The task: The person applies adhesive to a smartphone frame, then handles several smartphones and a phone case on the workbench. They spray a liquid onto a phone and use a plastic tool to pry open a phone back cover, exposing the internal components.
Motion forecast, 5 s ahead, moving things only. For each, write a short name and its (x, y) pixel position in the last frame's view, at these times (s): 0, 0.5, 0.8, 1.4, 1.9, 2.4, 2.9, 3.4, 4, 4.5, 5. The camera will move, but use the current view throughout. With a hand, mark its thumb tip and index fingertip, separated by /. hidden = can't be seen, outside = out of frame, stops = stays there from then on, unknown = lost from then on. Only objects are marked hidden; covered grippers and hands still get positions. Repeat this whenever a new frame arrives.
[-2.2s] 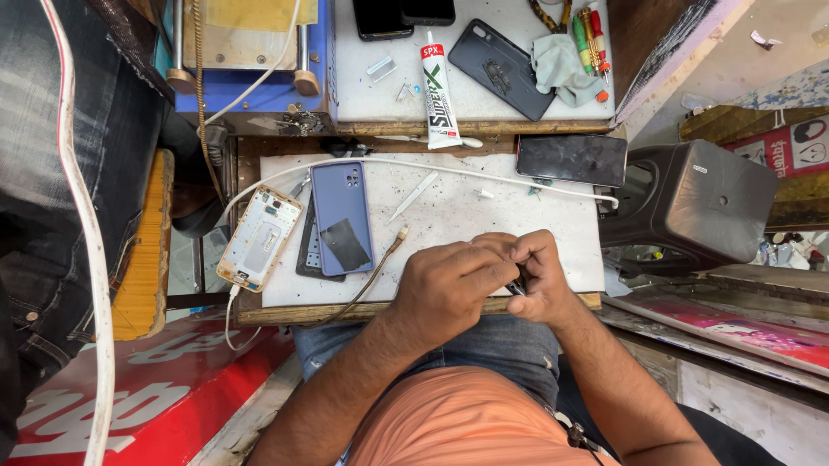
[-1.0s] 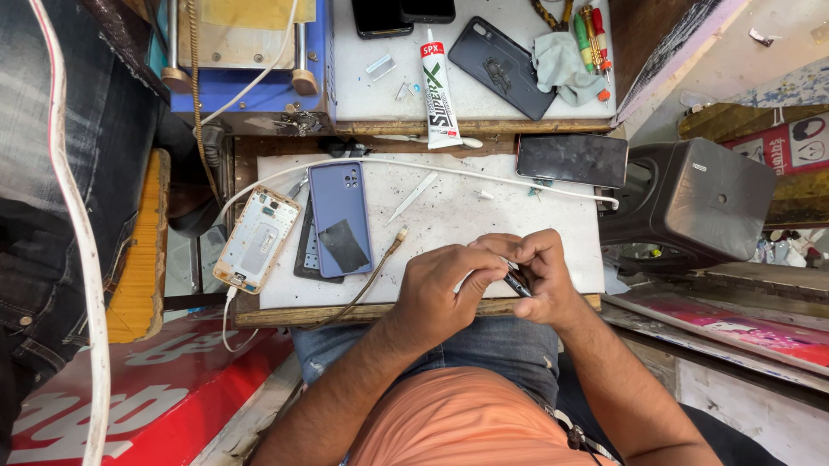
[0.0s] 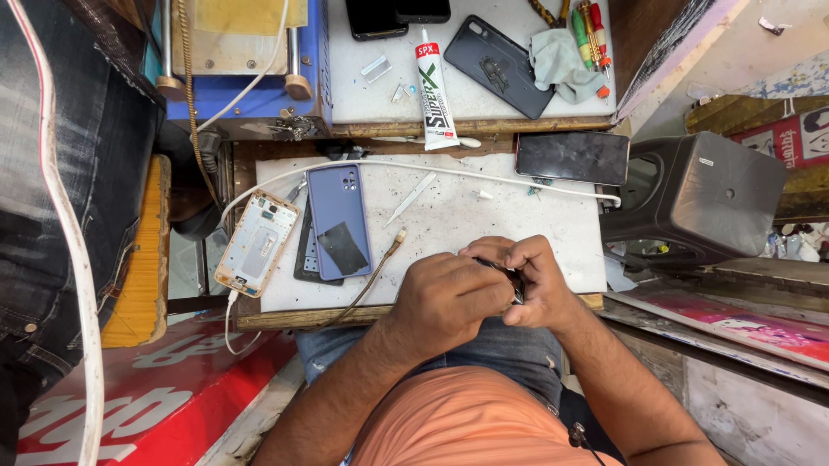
black smartphone: (508, 277) (500, 281) (524, 356) (530, 295) (534, 260) (520, 286) (482, 299) (479, 294) (424, 238) (446, 244) (454, 252)
gold charging cable: (377, 273) (377, 273) (377, 273) (377, 273) (377, 273) (400, 274) (423, 276) (408, 286) (349, 258) (374, 255) (387, 271)
left hand: (503, 292)/(501, 292) (425, 214)/(423, 214) (325, 158)/(317, 156) outside outside (409, 237)/(396, 233) (460, 286)/(459, 287) (442, 289)/(445, 279) (375, 235)/(363, 220) (372, 260)/(380, 243) (384, 278)/(392, 264)
right hand: (508, 324)/(511, 265) (508, 329)/(499, 264) (568, 408)/(532, 347) (584, 434)/(565, 411) (625, 240)/(565, 223) (574, 210)/(506, 219) (480, 293)/(420, 225) (478, 285)/(409, 216) (461, 239)/(435, 231) (479, 234)/(460, 230) (486, 238)/(468, 236)

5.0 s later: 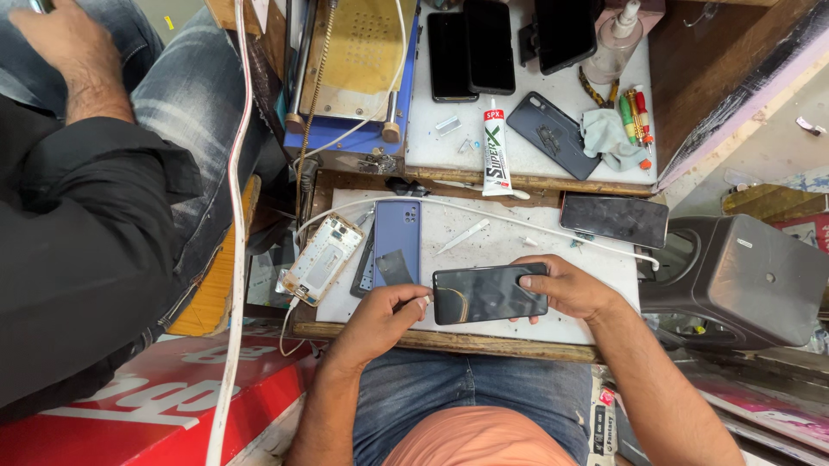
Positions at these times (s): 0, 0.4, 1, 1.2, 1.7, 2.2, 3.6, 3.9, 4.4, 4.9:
black smartphone: (490, 293) (489, 301) (478, 301) (478, 301) (403, 248) stops
gold charging cable: (426, 300) (423, 316) (343, 308) stops
left hand: (424, 306)/(431, 296) (425, 315)/(431, 283) (436, 337)/(414, 263) (461, 339)/(456, 281) (396, 286)/(374, 234) (437, 287)/(426, 259) (464, 320)/(464, 312) (460, 318)/(460, 310) (459, 316)/(460, 309) (445, 299)/(442, 284)
right hand: (522, 282)/(504, 280) (515, 286)/(503, 290) (516, 267)/(486, 280) (506, 258)/(471, 279) (532, 301)/(519, 292) (533, 389)/(525, 368) (532, 337)/(541, 314) (529, 336)/(544, 313) (530, 335)/(542, 311) (670, 301)/(674, 294)

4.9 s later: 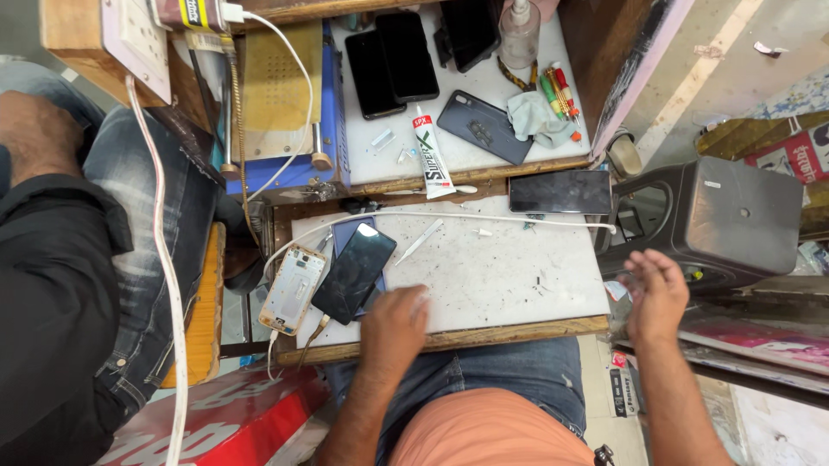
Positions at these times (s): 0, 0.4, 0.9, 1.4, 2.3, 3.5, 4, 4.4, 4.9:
opened white and gold phone: (293, 289) (293, 289) (300, 277) (354, 275) (476, 286) (469, 289) stops
white charging cable: (391, 214) (391, 214) (391, 214) (391, 214) (409, 212) stops
left hand: (423, 300)/(418, 286) (348, 291)/(335, 273) (311, 317)/(282, 276) (340, 331)/(336, 281) (378, 322)/(377, 314) (413, 261)/(403, 255) (403, 261)/(391, 257) (372, 219)/(363, 208) (381, 144)/(372, 131)
right hand: (643, 257)/(645, 249) (572, 218)/(571, 198) (513, 261)/(501, 245) (510, 289)/(497, 264) (519, 294)/(516, 259) (502, 316)/(502, 267) (497, 308)/(493, 286) (463, 319)/(458, 286) (466, 318)/(462, 286)

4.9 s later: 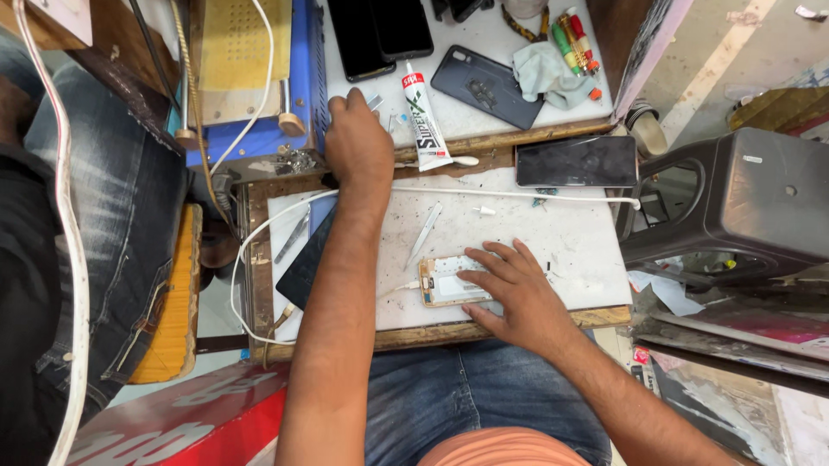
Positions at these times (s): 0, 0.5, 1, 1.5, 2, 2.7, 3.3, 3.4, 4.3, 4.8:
opened white and gold phone: (464, 278) (466, 279) (465, 282) (464, 282) (465, 282) (466, 282) (466, 274) (465, 270) (478, 269) (478, 268)
small metal razor blade: (374, 102) (374, 95) (409, 271) (416, 268) (419, 266) (419, 269) (404, 266) (410, 267) (423, 267) (423, 265)
left hand: (374, 117)/(363, 104) (368, 113)/(356, 94) (407, 280)/(404, 271) (419, 281)/(413, 265) (421, 281)/(415, 267) (423, 280)/(419, 266) (403, 275)/(402, 259) (410, 275)/(411, 254) (413, 277)/(421, 264) (413, 278)/(423, 261)
right hand: (469, 310)/(464, 275) (470, 311)/(468, 277) (469, 315)/(465, 278) (470, 317)/(467, 279) (471, 317)/(466, 280) (471, 316)/(466, 280) (481, 306)/(460, 273) (476, 308)/(450, 271) (442, 314)/(436, 270) (442, 312)/(435, 270)

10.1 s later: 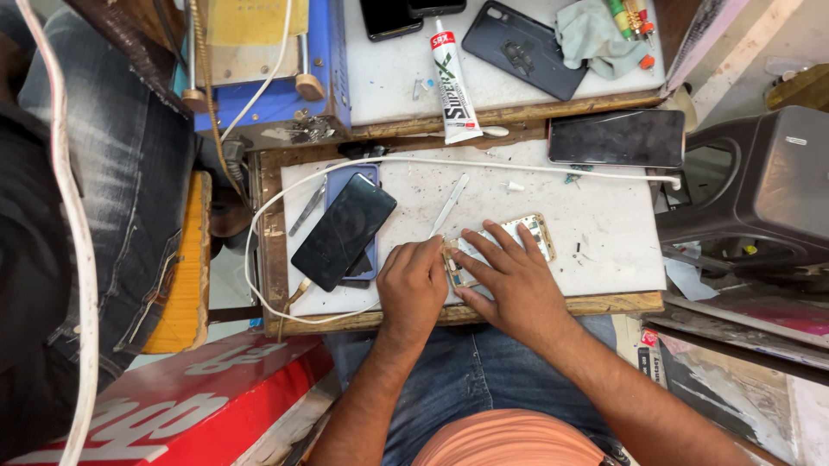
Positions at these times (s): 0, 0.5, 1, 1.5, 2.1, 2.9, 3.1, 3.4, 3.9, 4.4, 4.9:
opened white and gold phone: (497, 251) (498, 251) (497, 251) (498, 249) (496, 249) (478, 247) (476, 248) (478, 247) (478, 246) (481, 246) (495, 249)
small metal razor blade: hidden hidden hidden (424, 239) (420, 244) (529, 247) (532, 254) (532, 254) (532, 260) (517, 261) (500, 262)
left hand: (437, 247)/(438, 237) (438, 249)/(438, 239) (438, 248)/(440, 236) (424, 242)/(417, 235) (421, 245)/(418, 235) (526, 250)/(530, 238) (527, 256)/(532, 247) (527, 258)/(533, 248) (525, 260)/(533, 253) (525, 264)/(533, 258) (497, 269)/(498, 262)
right hand: (459, 293)/(453, 250) (458, 295)/(454, 252) (459, 293)/(454, 250) (451, 297)/(449, 239) (573, 254)/(582, 234) (526, 279)/(545, 210) (526, 278)/(546, 208) (526, 279)/(547, 210) (526, 280)/(543, 213) (526, 276)/(540, 216) (536, 282)/(542, 240)

